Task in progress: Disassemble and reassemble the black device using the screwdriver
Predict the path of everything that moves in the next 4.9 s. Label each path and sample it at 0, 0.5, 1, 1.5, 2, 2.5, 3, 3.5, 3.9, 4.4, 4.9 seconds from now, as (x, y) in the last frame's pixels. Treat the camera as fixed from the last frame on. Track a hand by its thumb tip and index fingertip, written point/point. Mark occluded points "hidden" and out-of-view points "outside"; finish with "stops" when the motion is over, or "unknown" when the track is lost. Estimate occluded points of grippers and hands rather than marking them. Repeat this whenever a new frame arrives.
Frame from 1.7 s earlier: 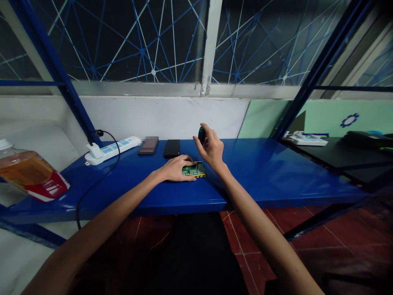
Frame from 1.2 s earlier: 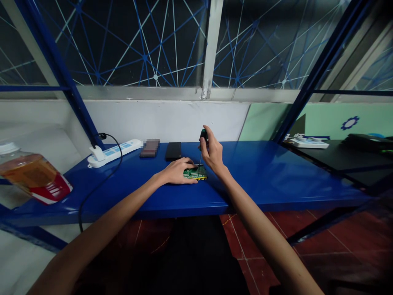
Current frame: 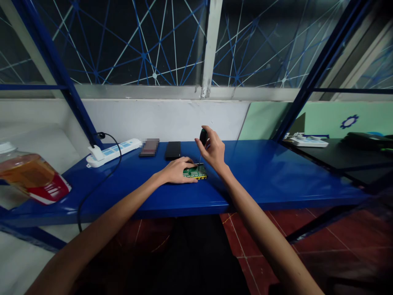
green and black screwdriver: (203, 142) (202, 141) (202, 141) (202, 143) (202, 142) (201, 142) (203, 142) (202, 141) (211, 138) stops
right hand: (199, 140)/(202, 126) (201, 139)/(201, 125) (200, 139)/(202, 125) (198, 140)/(200, 126) (197, 140)/(200, 128) (201, 140)/(200, 126) (200, 141)/(202, 126) (201, 140)/(201, 126) (211, 136)/(216, 124) (209, 138)/(211, 128) (209, 138)/(212, 128)

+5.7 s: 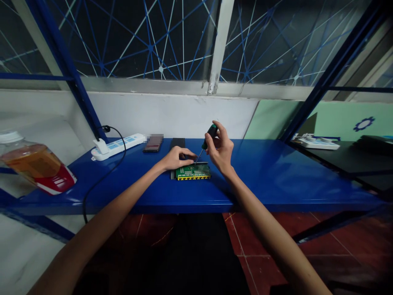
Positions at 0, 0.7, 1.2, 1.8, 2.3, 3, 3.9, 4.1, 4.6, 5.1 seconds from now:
green and black screwdriver: (208, 138) (203, 142) (201, 143) (208, 139) (211, 138) (210, 138) (206, 140) (204, 141) (200, 143) (197, 144)
left hand: (195, 161)/(199, 159) (198, 168)/(199, 167) (197, 169)/(199, 167) (197, 170)/(196, 165) (196, 166)/(195, 166) (195, 162)/(194, 163) (198, 169)/(199, 168) (197, 169)/(197, 169) (195, 170)/(195, 169) (195, 169)/(196, 166)
right hand: (208, 136)/(214, 121) (201, 141)/(203, 127) (199, 143)/(200, 128) (208, 137)/(212, 123) (211, 136)/(218, 121) (209, 135)/(219, 121) (203, 140)/(209, 124) (200, 142)/(206, 126) (197, 145)/(202, 129) (192, 143)/(194, 131)

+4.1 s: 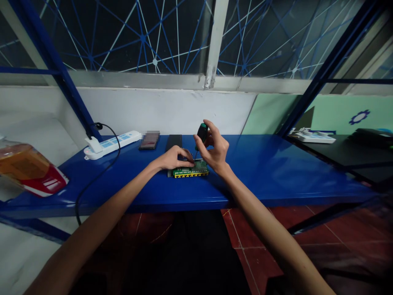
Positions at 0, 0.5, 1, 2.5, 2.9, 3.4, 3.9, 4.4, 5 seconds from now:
green and black screwdriver: (201, 137) (197, 139) stops
right hand: (197, 137)/(203, 121) (194, 141)/(199, 125) (188, 139)/(190, 126) (193, 139)/(194, 122) stops

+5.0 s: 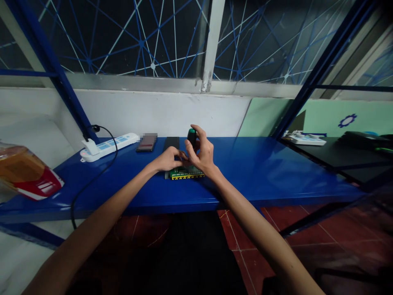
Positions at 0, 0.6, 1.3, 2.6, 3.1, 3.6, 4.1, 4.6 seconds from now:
green and black screwdriver: (192, 141) (191, 141) (191, 141) (192, 140) (192, 139) (207, 134) (204, 135) (207, 134)
left hand: (188, 165)/(190, 166) (190, 167)/(192, 165) (190, 165)/(190, 165) (190, 165)/(191, 164) (191, 165)/(193, 163) (184, 181)/(192, 154) (186, 180)/(192, 153) (188, 176)/(192, 154)
right hand: (188, 143)/(191, 126) (188, 142)/(191, 127) (188, 142)/(191, 127) (189, 142)/(190, 127) (188, 139)/(195, 126) (204, 133)/(211, 123) (201, 135)/(207, 125) (203, 133)/(211, 123)

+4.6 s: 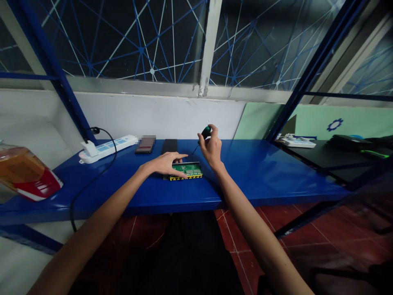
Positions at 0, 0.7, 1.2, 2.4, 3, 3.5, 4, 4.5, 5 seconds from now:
green and black screwdriver: (204, 136) (199, 137) (204, 134) (204, 134) (178, 135) (178, 138) stops
left hand: (186, 177)/(189, 156) (181, 157)/(182, 157) (182, 150)/(184, 152) (185, 155)/(184, 151) (176, 159)/(177, 159) stops
right hand: (200, 135)/(207, 126) (199, 132)/(208, 124) (208, 128)/(219, 121) (206, 128)/(215, 122) (174, 135)/(179, 122) (174, 139)/(178, 127) (172, 140)/(176, 127) (172, 142)/(178, 125) (175, 141)/(177, 124)

